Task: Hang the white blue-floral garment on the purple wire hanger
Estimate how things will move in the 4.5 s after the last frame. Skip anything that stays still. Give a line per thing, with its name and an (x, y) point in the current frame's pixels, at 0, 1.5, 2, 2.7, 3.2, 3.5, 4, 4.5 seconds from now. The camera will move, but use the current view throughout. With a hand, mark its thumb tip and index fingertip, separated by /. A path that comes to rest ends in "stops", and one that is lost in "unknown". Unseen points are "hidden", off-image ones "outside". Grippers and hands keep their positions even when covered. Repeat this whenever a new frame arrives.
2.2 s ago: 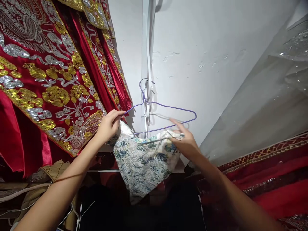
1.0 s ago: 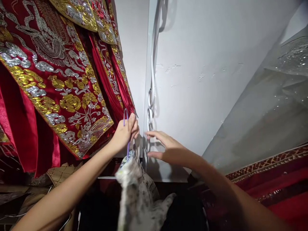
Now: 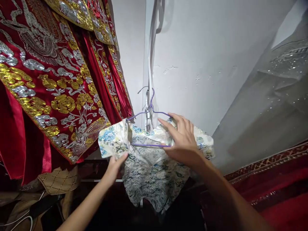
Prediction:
white blue-floral garment: (154, 167) (162, 153) (154, 154) (148, 158) (153, 156) (154, 174) (149, 202) (145, 176)
purple wire hanger: (152, 123) (155, 116) stops
left hand: (126, 151)/(125, 146) (149, 180)/(150, 186) (147, 164)/(148, 161) (148, 126)/(149, 127) (117, 154)/(119, 156) (131, 163)/(133, 163) (147, 168)/(153, 157) (122, 167)/(117, 173)
right hand: (163, 141)/(158, 120) (152, 164)/(151, 173) (157, 131)/(154, 137) (155, 135)/(153, 142) (156, 172)/(154, 182) (158, 179)/(162, 195) (147, 184)/(142, 181) (155, 136)/(152, 137)

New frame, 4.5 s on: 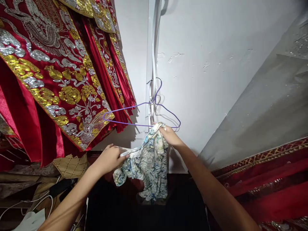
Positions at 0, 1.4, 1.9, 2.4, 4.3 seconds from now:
white blue-floral garment: (149, 164) (146, 165) (169, 158) (165, 167) (142, 143)
purple wire hanger: (148, 112) (161, 116) (154, 110) (163, 117) (146, 95)
left hand: (128, 156)/(123, 161) (129, 118)/(136, 112) (127, 115)/(129, 109) (134, 118)/(137, 106) (126, 163)/(128, 159)
right hand: (159, 127)/(156, 129) (184, 146)/(184, 122) unknown

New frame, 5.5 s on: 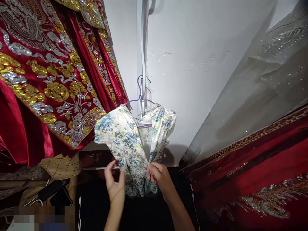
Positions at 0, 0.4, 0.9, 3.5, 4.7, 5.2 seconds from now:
white blue-floral garment: (135, 149) (147, 141) (140, 143) (144, 168) (145, 148) (150, 147)
left hand: (124, 167)/(116, 160) (142, 170)/(143, 171) (144, 173)/(145, 177) (129, 171)/(121, 176) (112, 116)/(117, 113) (111, 109)/(115, 109)
right hand: (148, 164)/(147, 174) (143, 166)/(140, 175) (147, 109)/(143, 114) (159, 154)/(156, 154) (174, 123)/(181, 106) (181, 112)/(179, 117)

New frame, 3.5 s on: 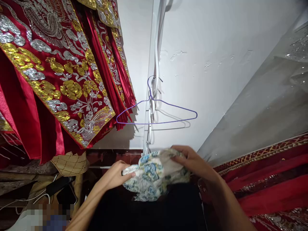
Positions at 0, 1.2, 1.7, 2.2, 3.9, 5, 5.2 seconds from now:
white blue-floral garment: (153, 173) (154, 151) (161, 151) (151, 152) (150, 146) (142, 149) (144, 149)
purple wire hanger: (155, 110) (155, 110) (152, 104) (151, 105) (169, 104) (161, 107) (161, 107)
left hand: (137, 175)/(128, 179) (122, 117)/(127, 113) (121, 109)/(124, 109) (125, 105)/(123, 109) (113, 130)/(126, 127) (139, 163)/(139, 156) (142, 166)/(145, 161)
right hand: (171, 159)/(167, 159) (186, 126)/(194, 108) (196, 115)/(192, 121) (198, 119)/(181, 122) (180, 124)/(195, 105) (154, 165)/(152, 174) (153, 166)/(152, 167)

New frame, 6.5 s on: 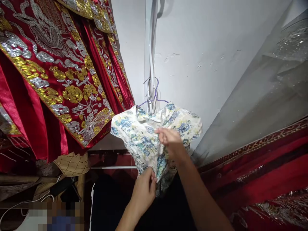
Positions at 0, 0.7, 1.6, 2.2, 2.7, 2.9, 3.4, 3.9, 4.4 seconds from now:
white blue-floral garment: (152, 142) (153, 144) (156, 143) (158, 168) (151, 159) (148, 156) (150, 150) (146, 155) (138, 153)
purple wire hanger: (155, 105) (155, 105) (155, 105) (155, 105) (155, 105) (155, 105) (155, 105) (160, 113) (156, 114)
left hand: (154, 178)/(155, 181) (158, 116)/(161, 113) (126, 146)/(127, 145) (155, 152)/(154, 142) (142, 159)/(139, 163) (128, 162)/(125, 163) (124, 138)/(126, 137) (122, 136)/(118, 141) (131, 110)/(138, 103)
right hand: (159, 128)/(156, 134) (166, 114)/(160, 118) (161, 152)/(157, 158) (165, 146)/(154, 143) (158, 136)/(153, 130) (159, 128)/(152, 116) (174, 130)/(167, 129) (168, 133)/(164, 134) (155, 138)/(150, 138)

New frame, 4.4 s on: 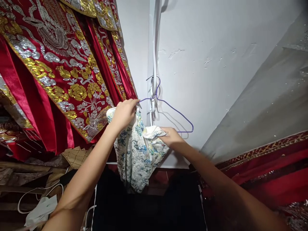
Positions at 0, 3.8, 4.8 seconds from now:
white blue-floral garment: (139, 151) (152, 146) (139, 146)
purple wire hanger: (158, 112) (150, 108) (150, 108)
left hand: (132, 108)/(140, 102) (136, 156)/(135, 153) (132, 163)/(129, 160)
right hand: (156, 137)/(151, 136) (171, 135)/(163, 117) (154, 157)/(157, 167)

